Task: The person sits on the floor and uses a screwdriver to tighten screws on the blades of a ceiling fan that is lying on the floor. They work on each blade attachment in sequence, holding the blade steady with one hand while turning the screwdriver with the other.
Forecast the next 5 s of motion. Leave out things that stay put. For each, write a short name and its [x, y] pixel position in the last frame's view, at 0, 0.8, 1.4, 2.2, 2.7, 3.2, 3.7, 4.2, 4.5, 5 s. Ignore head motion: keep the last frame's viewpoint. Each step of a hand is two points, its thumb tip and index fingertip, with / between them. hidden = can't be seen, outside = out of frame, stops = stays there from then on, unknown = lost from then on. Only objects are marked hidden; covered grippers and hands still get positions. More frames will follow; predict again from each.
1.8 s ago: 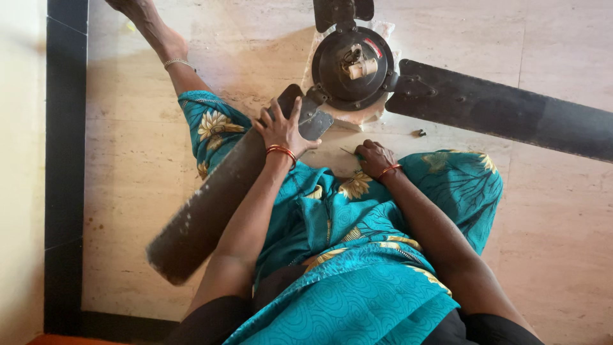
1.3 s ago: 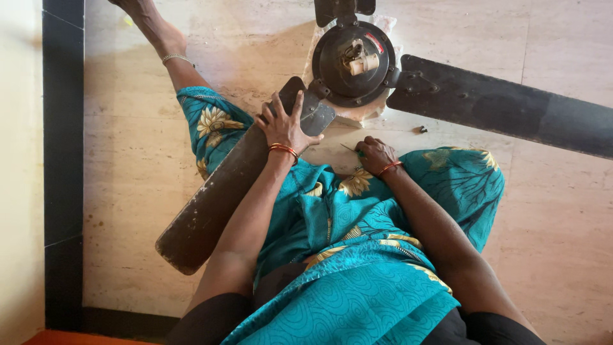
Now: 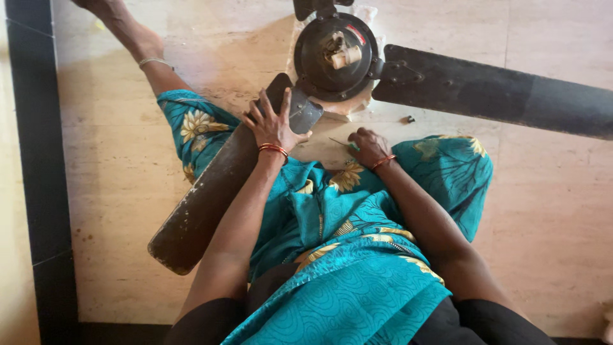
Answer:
dark fan blade with chipped paint: [228, 177] [224, 183] [229, 188] stops
small metal screw: [411, 119] hidden hidden [287, 85] [287, 89] [287, 89] hidden hidden hidden hidden
right hand: [350, 149]/[352, 142] [405, 123]/[408, 114] [386, 132]/[383, 130] [307, 82]/[299, 74] [304, 79]/[298, 76] [301, 80]/[299, 78] [300, 82]/[306, 79] [298, 82]/[308, 78] [300, 85]/[302, 81] [303, 82]/[304, 83]

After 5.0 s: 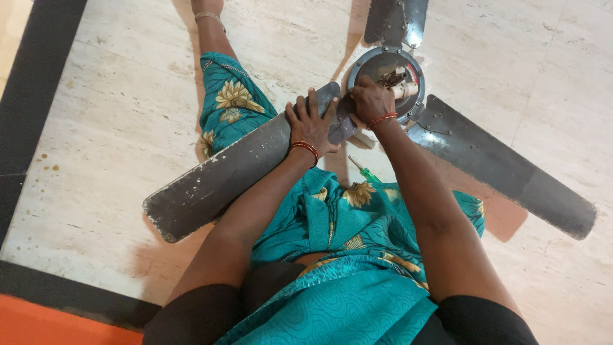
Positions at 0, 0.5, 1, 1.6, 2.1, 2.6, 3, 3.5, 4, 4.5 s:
dark fan blade with chipped paint: [243, 167] [243, 168] [243, 168] [243, 166] [243, 164] [235, 144] stops
small metal screw: hidden hidden hidden hidden [391, 91] [386, 166] [383, 166] stops
right hand: [353, 96]/[352, 96] [351, 98]/[353, 97] [350, 96]/[354, 96] [381, 76]/[380, 66] [395, 96]/[397, 89] [388, 171]/[389, 165] [384, 169]/[384, 163] stops

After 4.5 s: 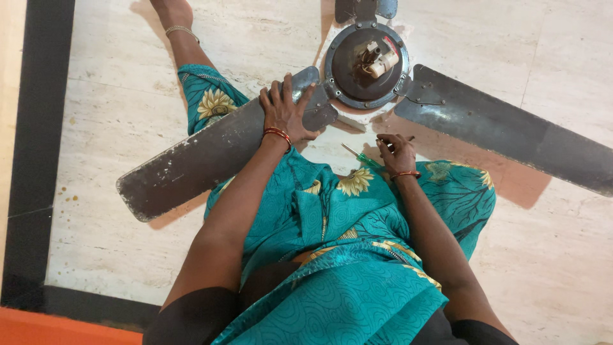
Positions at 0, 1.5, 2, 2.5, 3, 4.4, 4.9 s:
right hand: [379, 143]/[379, 137] [379, 143]/[379, 137] [377, 144]/[378, 138] [377, 144]/[378, 138] [377, 143]/[377, 137] [361, 165]/[361, 162] [361, 162]/[361, 158]

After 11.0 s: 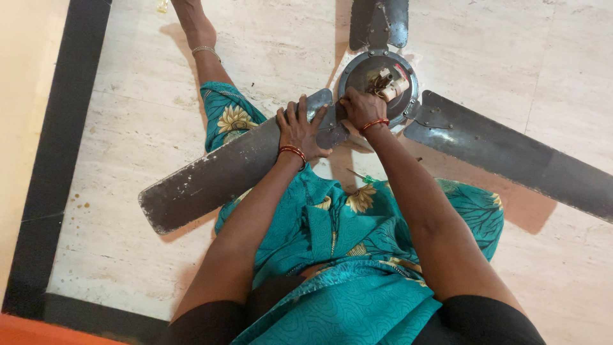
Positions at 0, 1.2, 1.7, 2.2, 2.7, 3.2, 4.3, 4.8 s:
small metal screw: [420, 159] hidden hidden [371, 151] [340, 120] [335, 121] [343, 117] [343, 118]
right hand: [342, 100]/[347, 99] [403, 170]/[409, 161] [422, 160]/[428, 149] [375, 155]/[373, 152] [351, 115]/[349, 112] [345, 118]/[346, 115] [350, 114]/[350, 111] [346, 122]/[352, 119]

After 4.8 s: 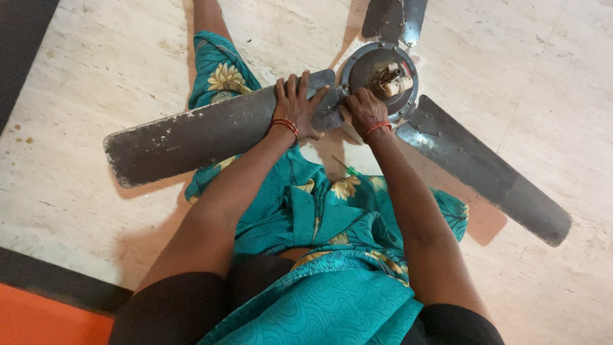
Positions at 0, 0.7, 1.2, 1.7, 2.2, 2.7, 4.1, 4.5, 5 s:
small metal screw: [343, 102] [342, 100] [341, 99] [344, 101] [345, 101] [344, 101] [360, 98] [350, 99] [346, 101]
right hand: [344, 106]/[350, 105] [341, 105]/[340, 99] [342, 107]/[335, 104] [349, 104]/[349, 103] [353, 103]/[354, 100] [348, 106]/[350, 102] [363, 98]/[361, 95] [349, 101]/[354, 92] [353, 100]/[356, 95]

